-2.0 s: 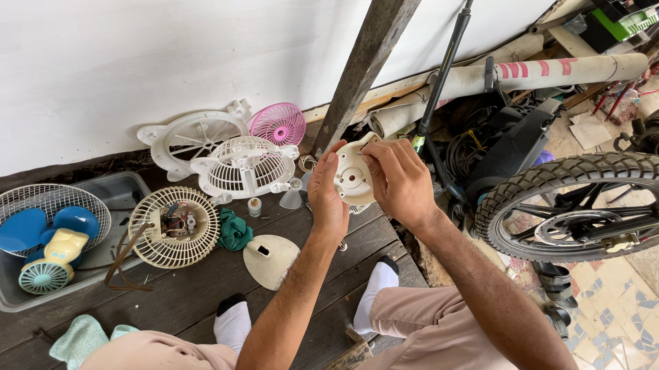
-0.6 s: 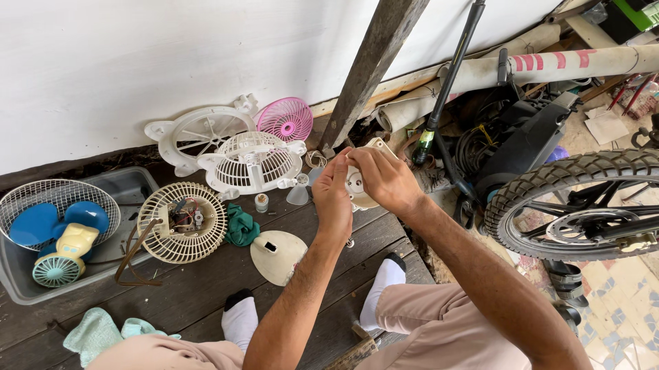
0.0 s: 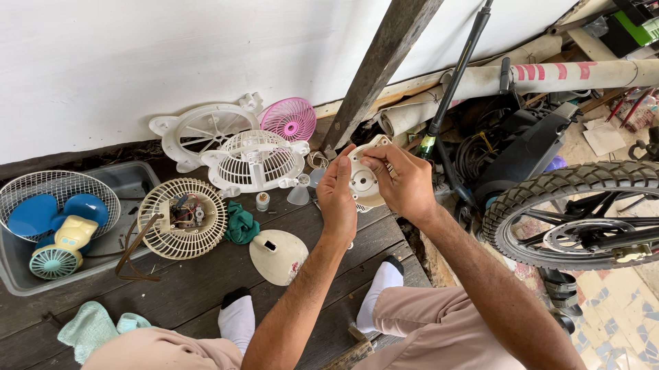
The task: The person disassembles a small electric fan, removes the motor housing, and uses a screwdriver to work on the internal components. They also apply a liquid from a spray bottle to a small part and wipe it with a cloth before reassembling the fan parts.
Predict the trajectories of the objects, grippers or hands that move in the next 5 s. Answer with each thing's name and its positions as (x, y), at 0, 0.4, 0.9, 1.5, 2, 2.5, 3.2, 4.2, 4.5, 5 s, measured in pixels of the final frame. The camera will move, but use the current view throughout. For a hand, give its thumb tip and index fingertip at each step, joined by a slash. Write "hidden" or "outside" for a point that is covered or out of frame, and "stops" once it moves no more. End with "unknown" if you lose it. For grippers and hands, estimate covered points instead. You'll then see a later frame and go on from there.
cream plastic fan motor housing: (366, 173) (366, 171) (363, 180) (362, 175) (358, 183) (360, 179) (360, 186) (361, 183) (333, 182) (341, 202)
left hand: (343, 161)/(355, 148) (339, 161)/(350, 148) (336, 167)/(347, 154) (343, 161)/(344, 149) (333, 165)/(342, 154) (342, 168)/(345, 157) (355, 170)/(354, 155) (332, 171)/(346, 170) (307, 179)/(320, 176) (318, 195)/(327, 188)
right hand: (365, 159)/(368, 152) (354, 165)/(357, 161) (354, 167)/(347, 162) (356, 162)/(360, 158) (349, 164)/(348, 164) (359, 156)/(365, 154) (362, 162)/(370, 159) (387, 147)/(387, 150) (382, 169)/(377, 176) (348, 198)/(334, 193)

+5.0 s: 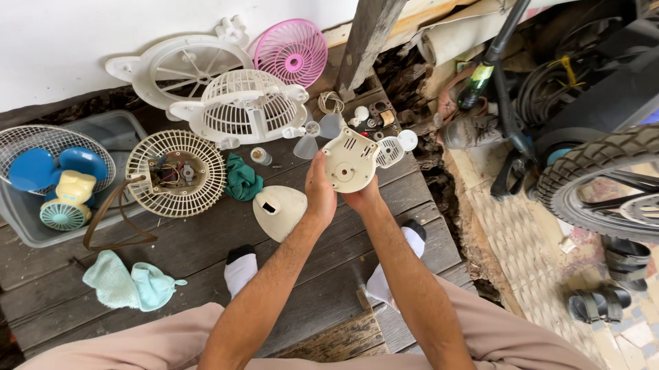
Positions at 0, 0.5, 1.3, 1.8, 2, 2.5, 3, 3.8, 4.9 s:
cream plastic fan motor housing: (349, 162) (335, 158) (319, 167) (309, 171) (306, 172) (303, 166) (303, 167) (298, 165) (302, 114)
screwdriver with ribbed handle: (308, 269) (308, 269) (308, 269) (308, 269) (308, 269) (308, 269) (308, 269) (317, 148) (376, 170)
left hand: (319, 156)/(332, 146) (310, 155)/(326, 141) (296, 169)/(306, 162) (287, 173)/(297, 166) (285, 174)/(294, 168) (281, 166)/(289, 161) (281, 165)/(289, 162) (286, 169)/(290, 162) (311, 134)/(303, 117)
right hand: (360, 157)/(344, 150) (345, 160)/(333, 154) (351, 156)/(349, 161) (342, 162)/(344, 161) (341, 161)/(342, 159) (357, 134)/(355, 133) (350, 136)/(350, 135) (326, 190)/(335, 181) (397, 127)/(384, 118)

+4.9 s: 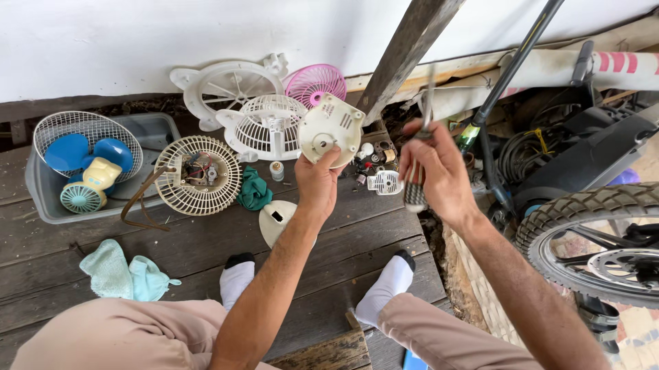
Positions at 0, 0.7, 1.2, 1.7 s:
cream plastic fan motor housing: (331, 132) (332, 120) (329, 125) (325, 116)
screwdriver with ribbed handle: (421, 149) (398, 131) (389, 151) (415, 151)
right hand: (417, 144)/(407, 136) (389, 125)/(396, 115) (374, 140)/(384, 130) (383, 129)/(390, 121)

